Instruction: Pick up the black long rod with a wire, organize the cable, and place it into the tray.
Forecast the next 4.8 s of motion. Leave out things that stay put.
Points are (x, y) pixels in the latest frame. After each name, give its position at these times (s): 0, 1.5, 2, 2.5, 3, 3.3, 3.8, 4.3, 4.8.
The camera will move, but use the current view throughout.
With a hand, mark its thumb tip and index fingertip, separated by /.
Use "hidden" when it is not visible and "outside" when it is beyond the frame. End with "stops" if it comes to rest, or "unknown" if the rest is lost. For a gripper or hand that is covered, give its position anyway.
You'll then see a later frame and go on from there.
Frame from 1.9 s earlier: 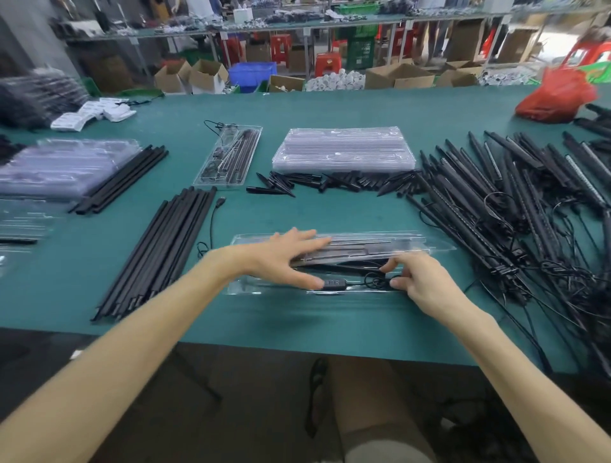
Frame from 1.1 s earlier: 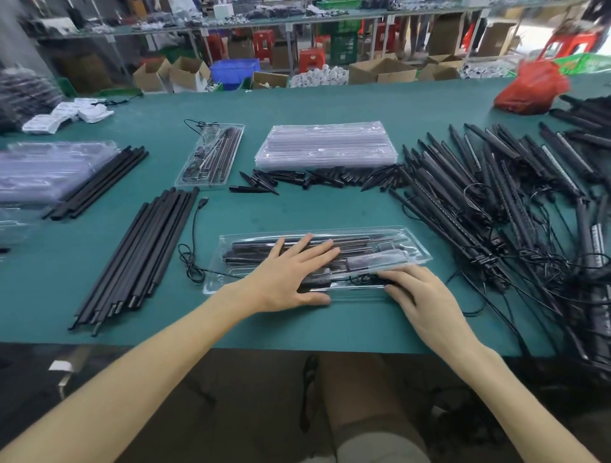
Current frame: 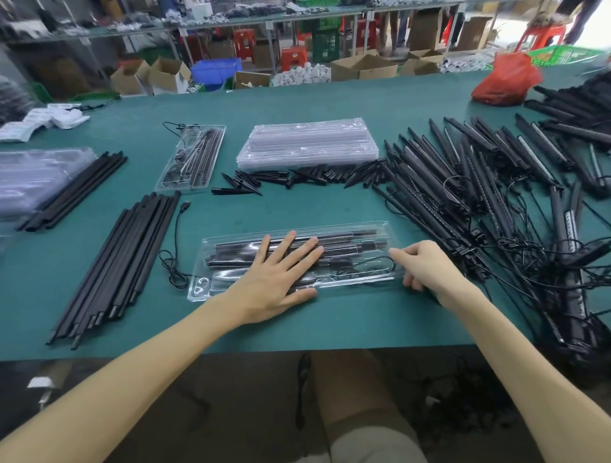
left hand: (313, 287)/(318, 246) (308, 280)/(319, 250) (310, 283)/(325, 255) (351, 285)/(331, 264) (353, 275)/(336, 257) (348, 251)/(340, 243) (324, 276)/(358, 266) (328, 279)/(374, 260) (356, 288)/(356, 270)
right hand: (391, 247)/(392, 263) (402, 264)/(395, 267) (418, 254)/(398, 268) (401, 261)/(407, 272) (406, 249)/(406, 268) (415, 248)/(398, 256) (395, 266)/(388, 263) (383, 279)/(379, 270) (390, 278)/(383, 274)

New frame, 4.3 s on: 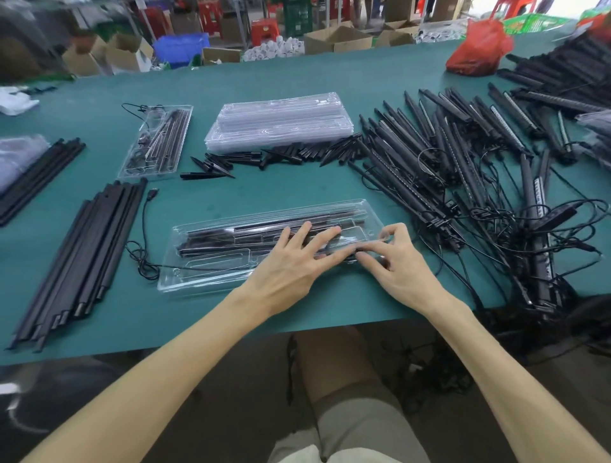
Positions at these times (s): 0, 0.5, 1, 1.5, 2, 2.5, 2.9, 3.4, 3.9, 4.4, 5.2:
left hand: (304, 261)/(350, 238) (332, 267)/(333, 249) (331, 267)/(333, 248) (330, 269)/(339, 244) (312, 265)/(325, 256) (318, 266)/(324, 253) stops
right hand: (360, 256)/(356, 247) (367, 254)/(360, 251) (383, 228)/(394, 242) (367, 240)/(374, 244) (363, 249)/(367, 255) (363, 252)/(367, 258) (361, 249)/(366, 255) (361, 251)/(362, 258) (358, 247)/(364, 256) (359, 246)/(364, 256) (360, 248)/(361, 251)

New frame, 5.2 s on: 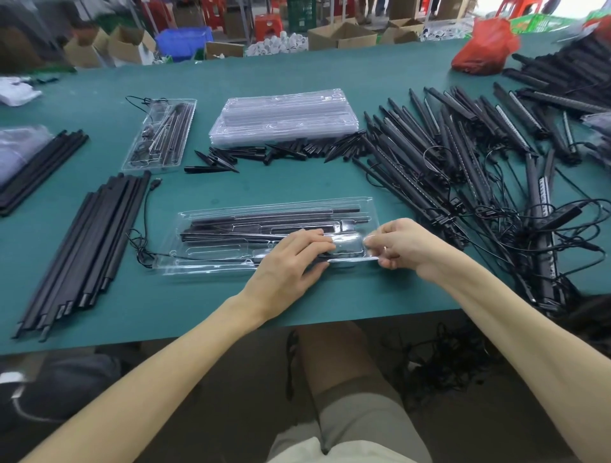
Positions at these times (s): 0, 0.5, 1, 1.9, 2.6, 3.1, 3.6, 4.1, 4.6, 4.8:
clear plastic clamshell tray with black rods and cable: (270, 236) (270, 232) (293, 223) (291, 218) (297, 220) (299, 222) (297, 226) (291, 222) (291, 229) (290, 229)
left hand: (322, 261)/(327, 244) (320, 259)/(328, 237) (231, 251)/(246, 218) (255, 236)/(268, 224) (283, 227)/(276, 233) (284, 231)/(281, 233) (278, 233)/(281, 236) (271, 222)/(275, 222) (275, 221)/(272, 225) (273, 224)/(269, 226)
right hand: (364, 243)/(365, 247) (364, 239)/(371, 241) (386, 225)/(387, 234) (313, 231)/(310, 225) (320, 226)/(318, 231) (321, 227)/(317, 232) (321, 227)/(315, 235) (323, 222)/(310, 229) (310, 219)/(311, 228) (306, 222)/(310, 225)

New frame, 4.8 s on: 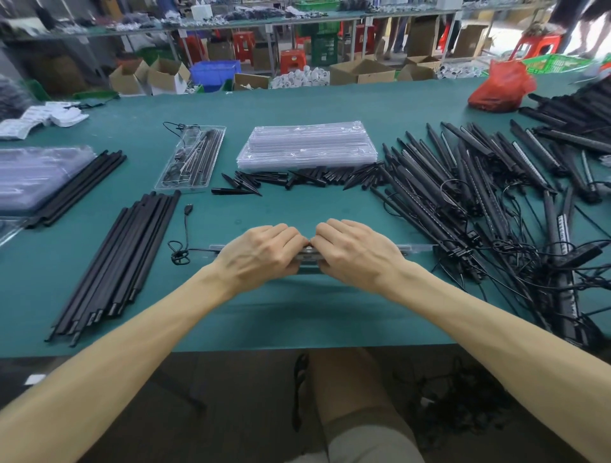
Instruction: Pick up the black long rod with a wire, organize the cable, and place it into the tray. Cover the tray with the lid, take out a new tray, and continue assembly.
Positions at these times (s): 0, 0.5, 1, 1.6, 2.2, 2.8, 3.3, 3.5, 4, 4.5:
clear plastic clamshell tray with black rods and cable: (311, 253) (311, 256) (312, 255) (301, 265) (302, 255) (265, 149) (194, 108) (188, 138) (189, 154) (194, 156)
left hand: (295, 247)/(291, 248) (297, 253)/(290, 254) (294, 264)/(295, 257) (266, 274)/(288, 245) (249, 225)/(252, 194) (235, 226)/(234, 222) (246, 217)/(241, 203) stops
right hand: (326, 247)/(330, 250) (328, 255)/(331, 254) (328, 258)/(329, 260) (375, 250)/(389, 242) (341, 268)/(338, 280) (295, 176)/(289, 187) (200, 126)/(209, 138) (187, 147)/(202, 155) (187, 192)/(195, 194) (256, 192)/(258, 186)

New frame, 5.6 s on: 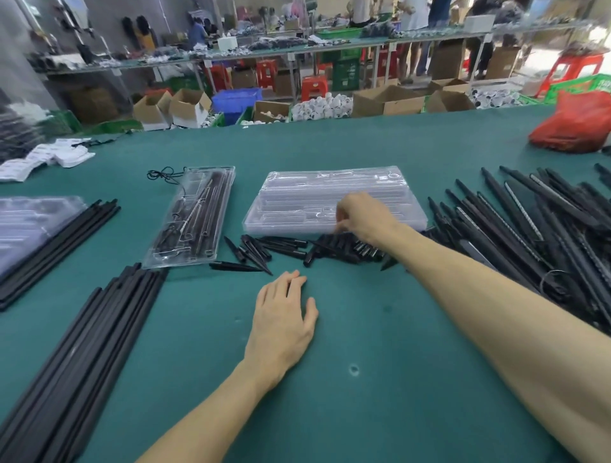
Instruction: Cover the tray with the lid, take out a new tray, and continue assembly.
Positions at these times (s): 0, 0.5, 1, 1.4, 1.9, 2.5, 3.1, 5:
right hand: (336, 226)/(343, 221) (354, 213)/(343, 219) (357, 207)/(343, 217) (350, 186)/(346, 190) (345, 206)/(340, 203) (353, 175)/(348, 185) (377, 173)/(361, 175) (356, 214)/(337, 201)

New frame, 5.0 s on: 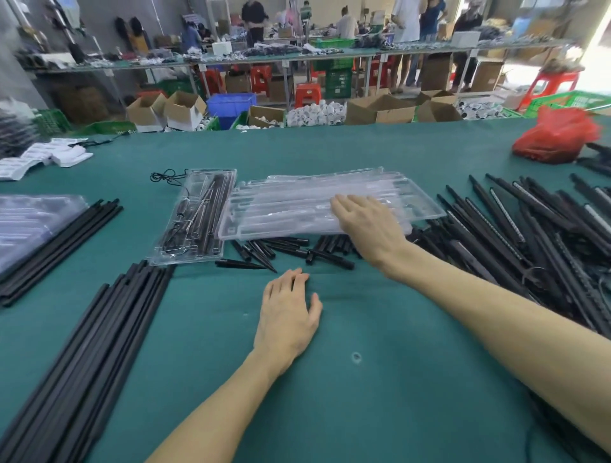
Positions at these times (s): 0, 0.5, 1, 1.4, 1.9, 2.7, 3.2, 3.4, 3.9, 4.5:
empty clear plastic clamshell tray: (329, 203) (355, 339) (356, 358) (354, 369) (362, 391) (355, 396) (357, 395) (352, 388) (352, 371) (353, 368)
right hand: (357, 215)/(340, 203) (427, 451)/(389, 369) (397, 439)/(382, 381) (391, 441)/(374, 393) (387, 438)/(359, 411) (382, 435)/(357, 413) (385, 426)/(366, 411) (387, 426)/(372, 391) (381, 403)/(355, 417) (378, 398)/(357, 410)

